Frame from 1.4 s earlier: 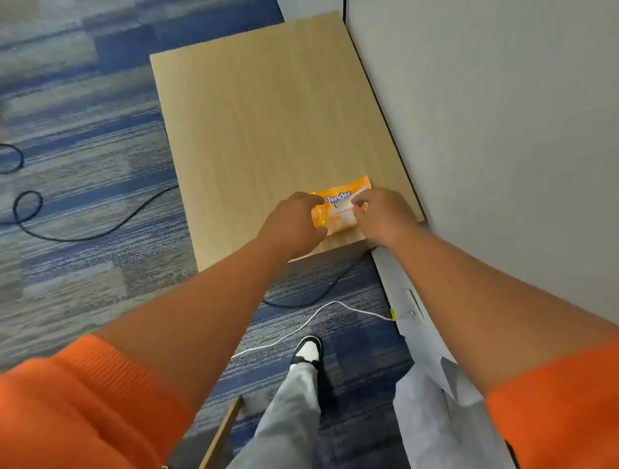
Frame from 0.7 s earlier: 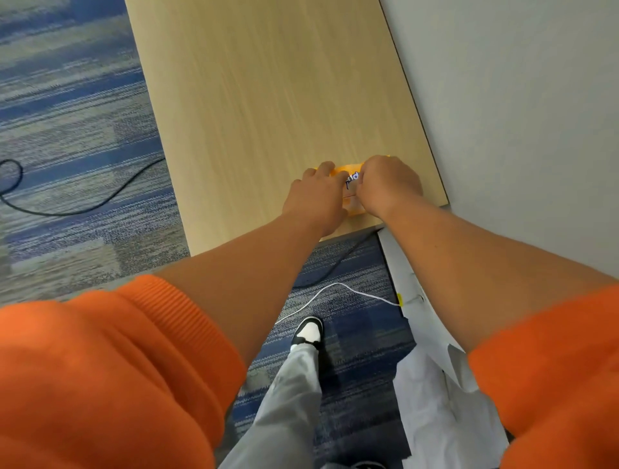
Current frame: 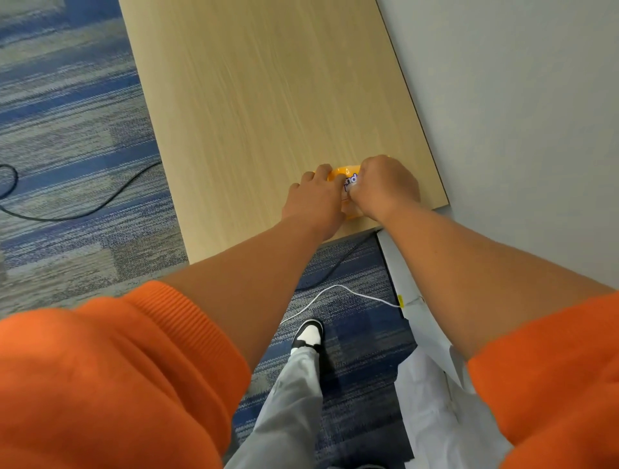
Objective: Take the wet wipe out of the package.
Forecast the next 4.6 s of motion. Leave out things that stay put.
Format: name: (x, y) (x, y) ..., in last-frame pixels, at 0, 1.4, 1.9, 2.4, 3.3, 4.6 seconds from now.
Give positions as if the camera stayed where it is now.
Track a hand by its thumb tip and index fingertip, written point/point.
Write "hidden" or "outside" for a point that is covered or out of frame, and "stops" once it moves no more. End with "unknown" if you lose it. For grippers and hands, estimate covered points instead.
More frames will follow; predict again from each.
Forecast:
orange wet wipe package: (349, 188) (360, 186) (353, 189) (351, 194) (366, 194) (361, 180)
white wet wipe: hidden hidden hidden (359, 176) (375, 159) outside
left hand: (341, 210)/(342, 175) (356, 205)/(345, 171) (363, 204)/(346, 173) (358, 202)/(346, 174) (374, 189)/(354, 157) outside
right hand: (354, 184)/(362, 182) (383, 185)/(385, 182) (354, 194)/(349, 175) (370, 154)/(368, 152) (398, 127)/(402, 124) outside

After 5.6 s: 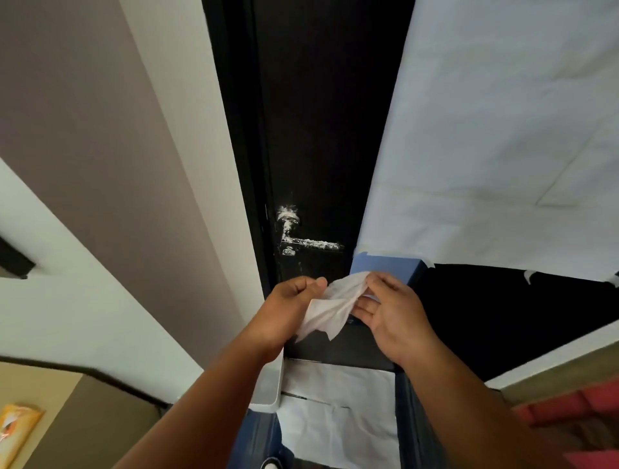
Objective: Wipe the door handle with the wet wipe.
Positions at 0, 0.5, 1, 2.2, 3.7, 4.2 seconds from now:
white wet wipe: (332, 306) (335, 301) (368, 290) (354, 257) (322, 261) (327, 260)
left hand: (325, 279)/(330, 299) (317, 267)/(319, 283) (355, 257)/(355, 268) (277, 252)/(281, 252) (280, 238)/(285, 238) (280, 240)/(285, 239)
right hand: (368, 277)/(359, 280) (365, 273)/(358, 271) (389, 277)/(386, 285) (368, 236)/(361, 236) (331, 238)/(325, 238) (331, 241)/(327, 236)

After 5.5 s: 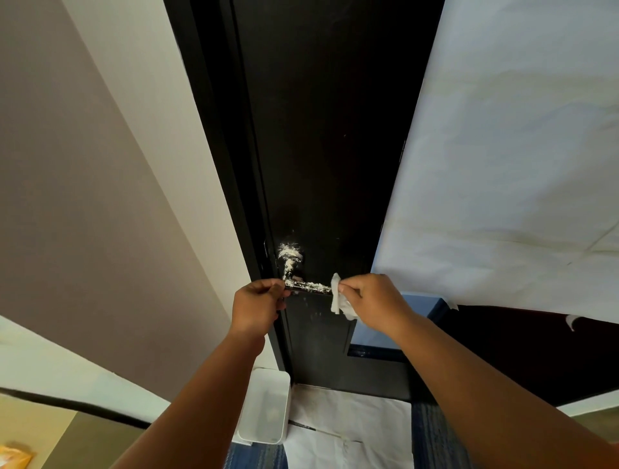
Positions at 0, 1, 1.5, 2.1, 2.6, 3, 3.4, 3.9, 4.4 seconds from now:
white wet wipe: (340, 298) (340, 300) (333, 293) (339, 295) (334, 295) (321, 295) (315, 299) (324, 299) (371, 343)
right hand: (342, 286)/(344, 305) (348, 298)/(337, 280) (340, 303)/(335, 288) (347, 313)/(339, 291) (343, 299)/(337, 286) (323, 289)/(318, 289) (315, 289)/(312, 287) (321, 284)/(318, 289) (372, 314)/(371, 314)

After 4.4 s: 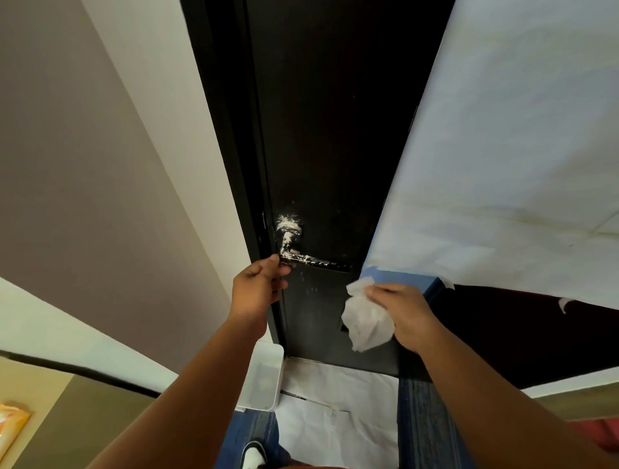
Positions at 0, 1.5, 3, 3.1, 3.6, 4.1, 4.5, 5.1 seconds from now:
white wet wipe: (366, 317) (291, 267) (283, 251) (279, 239) (277, 240) (276, 248) (280, 259) (275, 243)
left hand: (275, 258)/(282, 262) (283, 252)/(288, 251) (289, 242)/(294, 245) (285, 248)/(292, 248) (283, 250)/(291, 253) (282, 260)/(288, 266) (285, 257)/(287, 260) (283, 253)/(287, 256)
right hand: (368, 290)/(367, 289) (344, 269)/(336, 255) (346, 270)/(337, 257) stops

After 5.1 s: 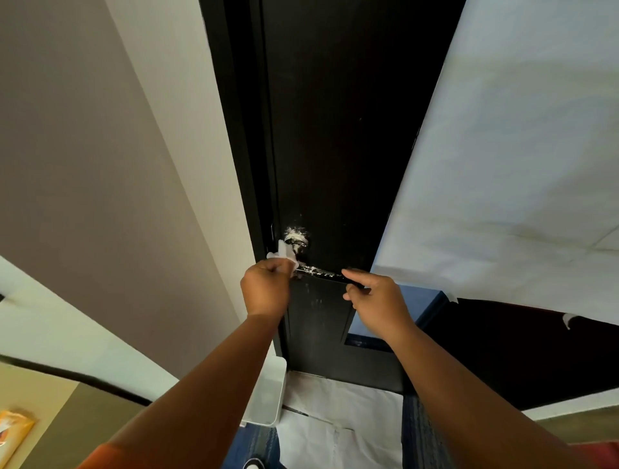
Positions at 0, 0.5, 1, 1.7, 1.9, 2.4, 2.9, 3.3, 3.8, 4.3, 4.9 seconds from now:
white wet wipe: (283, 254) (301, 257) (299, 256) (307, 257) (304, 257) (309, 260) (313, 263) (348, 276) (369, 321) (378, 280) (343, 283)
left hand: (290, 264)/(295, 267) (297, 270)/(299, 271) (293, 267)/(294, 278) (298, 263)/(300, 274) (296, 265)/(298, 276) (300, 266)/(307, 267) (302, 269)/(310, 260) (359, 289)/(369, 285) (356, 315)/(358, 307) (321, 305)/(325, 298) (285, 267)/(290, 266)
right hand: (350, 286)/(343, 268) (351, 287)/(345, 269) (353, 285)/(347, 268) (354, 285)/(347, 268) (353, 287)/(346, 268) (353, 288)/(347, 269) (353, 288)/(348, 268) (368, 295)/(370, 269) (381, 312)/(379, 307) (391, 269)/(390, 261) (347, 287)/(344, 270)

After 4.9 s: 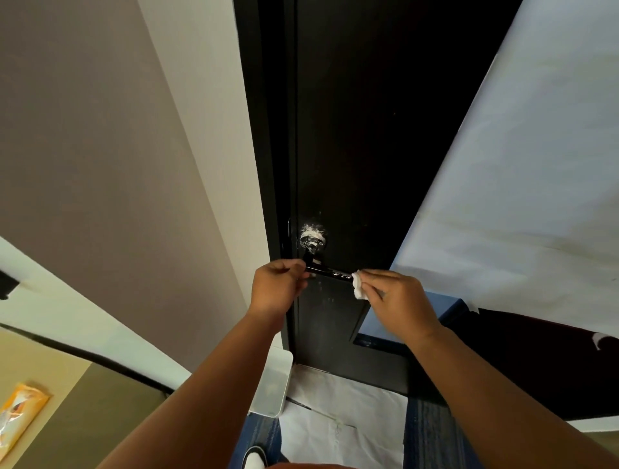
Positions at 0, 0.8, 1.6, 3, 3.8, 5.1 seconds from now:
white wet wipe: (360, 285) (330, 276) (315, 273) (343, 251) (303, 240) (349, 318)
left hand: (301, 265)/(305, 264) (298, 265)/(305, 261) (286, 275)/(296, 270) (290, 271)/(297, 263) (282, 270)/(289, 264) (345, 315)/(351, 301)
right hand: (364, 290)/(361, 272) (329, 269)/(329, 280) (318, 274)/(318, 271) (342, 247)/(347, 248) (306, 258)/(310, 247) (354, 310)/(349, 312)

